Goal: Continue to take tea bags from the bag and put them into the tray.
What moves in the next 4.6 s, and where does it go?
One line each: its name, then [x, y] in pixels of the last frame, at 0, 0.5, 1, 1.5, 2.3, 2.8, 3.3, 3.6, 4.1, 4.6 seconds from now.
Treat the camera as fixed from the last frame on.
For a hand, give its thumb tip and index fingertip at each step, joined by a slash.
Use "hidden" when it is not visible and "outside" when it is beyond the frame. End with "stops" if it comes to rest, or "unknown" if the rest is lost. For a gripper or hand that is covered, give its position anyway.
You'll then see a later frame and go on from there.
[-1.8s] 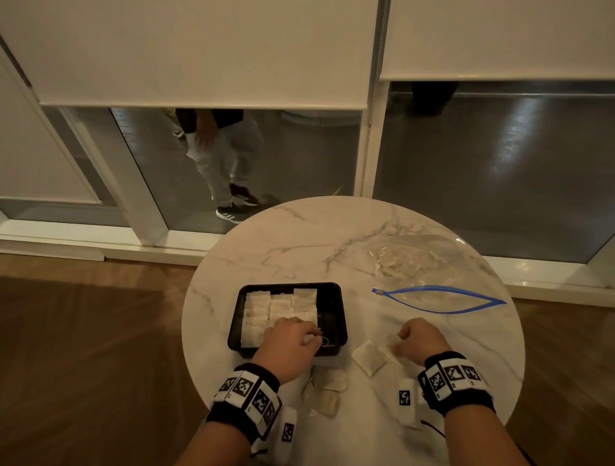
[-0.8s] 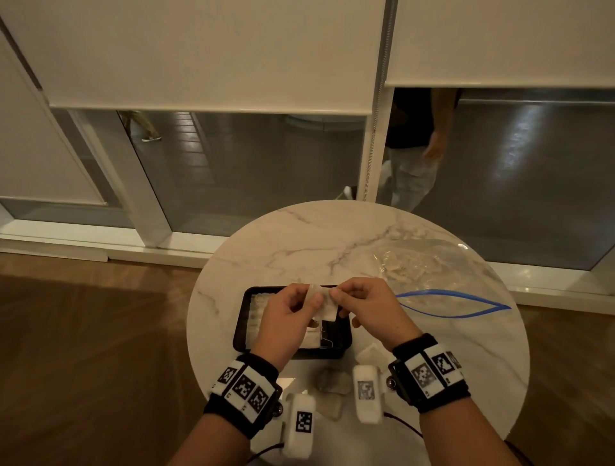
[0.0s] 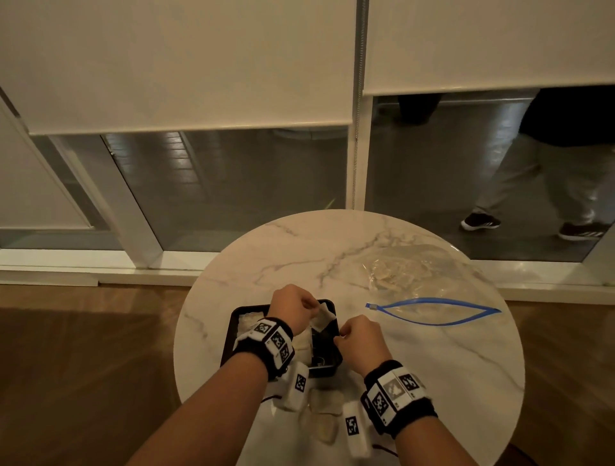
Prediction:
white tea bag: [363, 376] [363, 376] [363, 376] [363, 376] [363, 376] [361, 377] [364, 378] [367, 375] [344, 319] [326, 314]
left hand: [315, 307]/[317, 306] [316, 306]/[324, 307] [323, 306]/[314, 304] [320, 321]/[322, 325] [308, 313]/[320, 310] [317, 320]/[322, 320] [313, 303]/[323, 304] [319, 313]/[330, 310] [340, 319]/[340, 316] [314, 355]/[305, 348]
right hand: [338, 337]/[341, 343] [341, 337]/[340, 339] [341, 335]/[341, 336] [342, 336]/[339, 336] [362, 367]/[372, 344] [360, 377]/[368, 357] [365, 377]/[374, 357] [364, 367]/[371, 359] [354, 324]/[348, 318] [338, 308]/[335, 308]

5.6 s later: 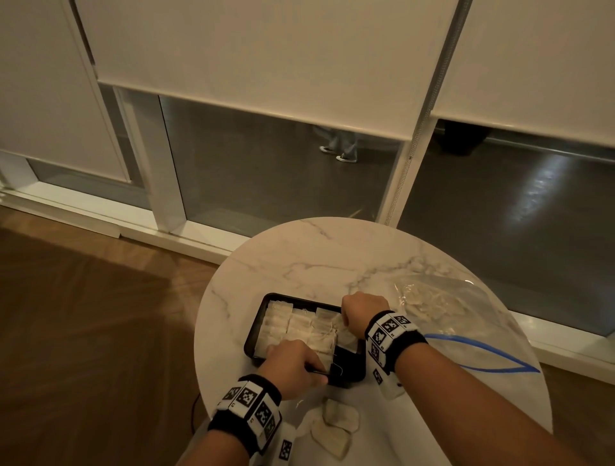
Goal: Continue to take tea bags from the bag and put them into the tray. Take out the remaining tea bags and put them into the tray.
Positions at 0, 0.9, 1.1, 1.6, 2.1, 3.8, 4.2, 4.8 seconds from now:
clear zip bag with blue seal: [456, 322] [456, 322] [456, 322] [456, 319] [458, 335] [447, 336] [442, 338] [434, 336]
left hand: [327, 377]/[328, 373] [325, 377]/[323, 373] [330, 369]/[325, 370] [398, 366]/[397, 361] [427, 370]/[437, 352] [409, 351]/[428, 344] [406, 349]/[422, 348] [397, 350]/[413, 349]
right hand: [357, 315]/[350, 315] [373, 317]/[371, 315] [393, 340]/[391, 336] [450, 378]/[450, 356] [438, 373]/[433, 375] [444, 337]/[452, 342] [437, 343]/[444, 331] [422, 340]/[419, 328]

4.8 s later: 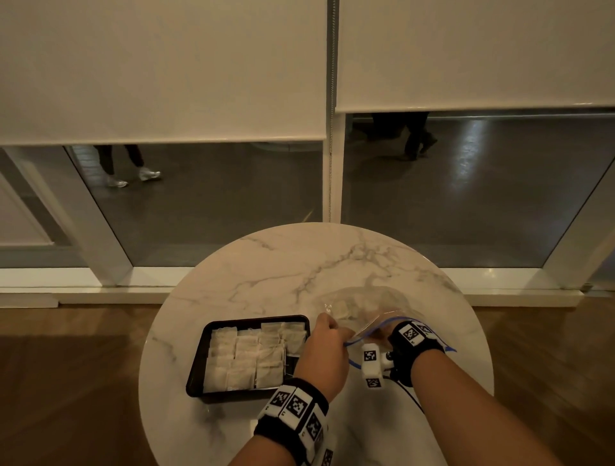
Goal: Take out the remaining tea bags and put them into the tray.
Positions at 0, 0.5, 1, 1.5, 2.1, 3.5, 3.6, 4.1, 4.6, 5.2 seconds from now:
clear zip bag with blue seal: [375, 317] [376, 319] [380, 305] [375, 314] stops
small stack of white tea bags: hidden hidden [394, 341] [364, 356] [312, 356] [248, 357] [248, 358] [245, 358] [246, 358] [255, 352]
white tea bag: hidden hidden hidden hidden [341, 342] [292, 340] [293, 342] [292, 344] [291, 347] hidden
left hand: [339, 342]/[354, 337] [353, 339]/[349, 326] [357, 329]/[349, 309] [343, 321]/[353, 326] [317, 348]/[324, 340] [247, 356]/[252, 344] [248, 355]/[254, 344] [246, 357]/[254, 344] [247, 356]/[254, 345] [273, 351]/[269, 344]
right hand: [368, 324]/[365, 313] [376, 314]/[379, 316] [398, 346]/[393, 345] [368, 350]/[359, 345] [341, 333]/[331, 334] [304, 333]/[300, 332] [301, 334]/[295, 333] [301, 333]/[293, 333] [294, 332]/[290, 329] [275, 348]/[277, 348]

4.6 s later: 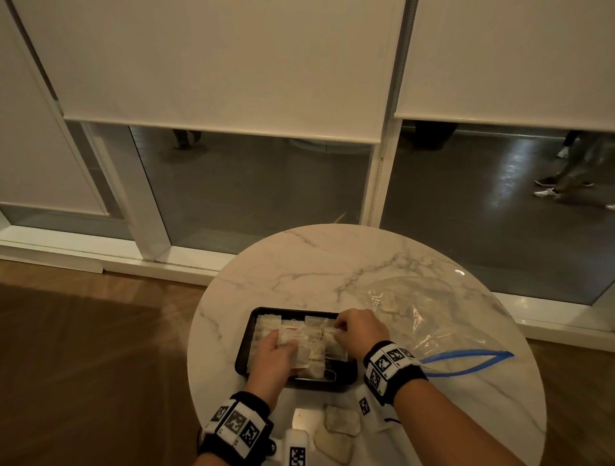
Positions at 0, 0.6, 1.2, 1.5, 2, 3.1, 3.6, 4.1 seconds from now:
small stack of white tea bags: [294, 347] [305, 342] [285, 345] [284, 345] [284, 344] [298, 341] [306, 338] [306, 337]
white tea bag: hidden [323, 355] [341, 336] [333, 342] [332, 342] [338, 355] hidden hidden
left hand: [295, 344]/[302, 335] [322, 344]/[318, 337] [291, 335]/[289, 333] [291, 334]/[285, 331] [293, 335]/[296, 335] [301, 343]/[312, 336] [309, 334]/[320, 328] [311, 335]/[321, 329]
right hand: [339, 329]/[334, 325] [325, 341]/[329, 342] [349, 331]/[347, 327] [347, 340]/[338, 338] [341, 343]/[337, 339] [329, 328]/[326, 331] [330, 339]/[330, 341] [332, 332]/[329, 329]

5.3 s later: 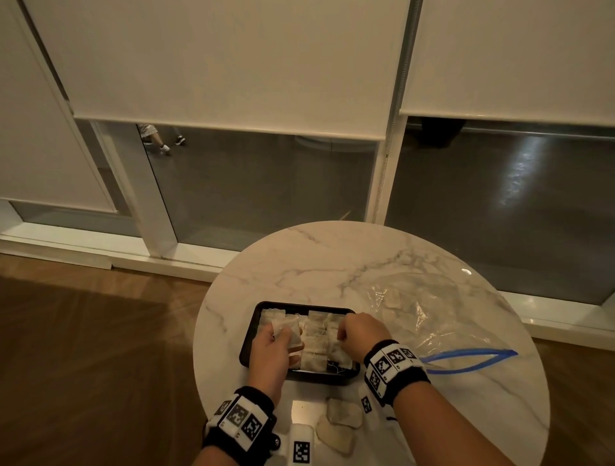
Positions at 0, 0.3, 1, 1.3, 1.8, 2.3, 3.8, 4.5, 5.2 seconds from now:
small stack of white tea bags: [289, 337] [290, 336] [314, 334] [325, 333] [335, 347] stops
left hand: [287, 330]/[296, 325] [287, 331]/[297, 326] [316, 330]/[319, 322] [326, 330]/[323, 321] [327, 354]/[320, 364] [330, 365]/[322, 369] [328, 361]/[319, 360] [327, 369]/[319, 367] [329, 359]/[320, 373]
right hand: [347, 336]/[340, 336] [346, 337]/[337, 336] [346, 319]/[345, 312] [334, 334]/[333, 329] [347, 344]/[347, 350] [349, 343]/[345, 338] [344, 353]/[336, 342] [344, 350]/[336, 339] [337, 351]/[342, 347]

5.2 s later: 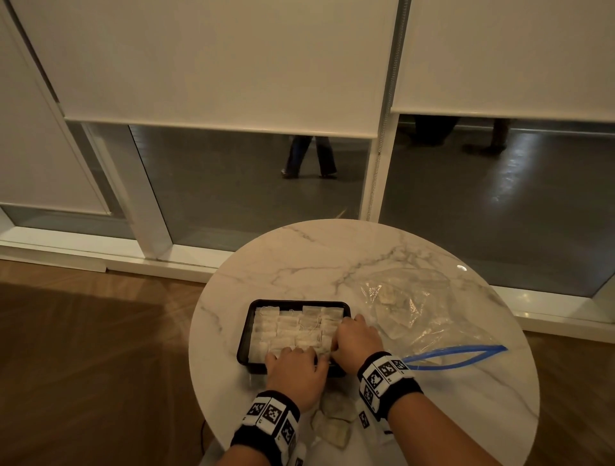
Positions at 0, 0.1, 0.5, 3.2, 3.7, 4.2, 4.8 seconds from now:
clear zip bag with blue seal: [420, 317] [420, 317] [420, 317] [410, 318] [415, 316] [423, 312] [408, 296]
left hand: [323, 354]/[315, 369] [323, 354]/[315, 367] [340, 350]/[343, 351] [385, 366]/[401, 325] [382, 365]/[395, 322] [381, 362]/[402, 321] [391, 350]/[389, 331]
right hand: [332, 347]/[337, 342] [332, 344]/[336, 345] [389, 328]/[386, 326] [371, 326]/[370, 321] [381, 333]/[384, 336] [394, 328]/[396, 324] [431, 350]/[426, 337]

